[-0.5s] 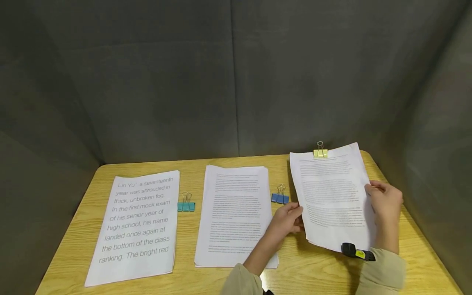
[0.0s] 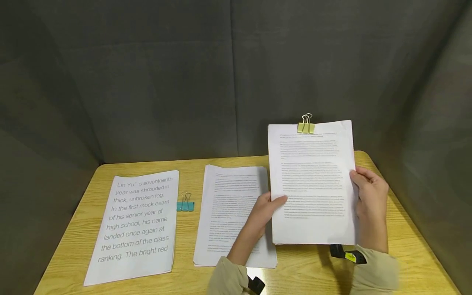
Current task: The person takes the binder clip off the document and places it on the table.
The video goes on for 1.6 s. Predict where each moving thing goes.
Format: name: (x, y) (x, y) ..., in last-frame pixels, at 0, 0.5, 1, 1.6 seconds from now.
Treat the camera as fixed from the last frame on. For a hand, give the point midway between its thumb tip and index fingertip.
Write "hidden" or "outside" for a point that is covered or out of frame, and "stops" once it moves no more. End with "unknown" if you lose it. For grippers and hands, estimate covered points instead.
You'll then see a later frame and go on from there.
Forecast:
small-print paper stack: (313, 183) (269, 182) (249, 189) (243, 196)
yellow binder clip: (306, 127) (265, 127) (245, 136) (244, 144)
left hand: (285, 193) (247, 188) (228, 192) (222, 195)
right hand: (345, 168) (301, 168) (280, 174) (284, 133)

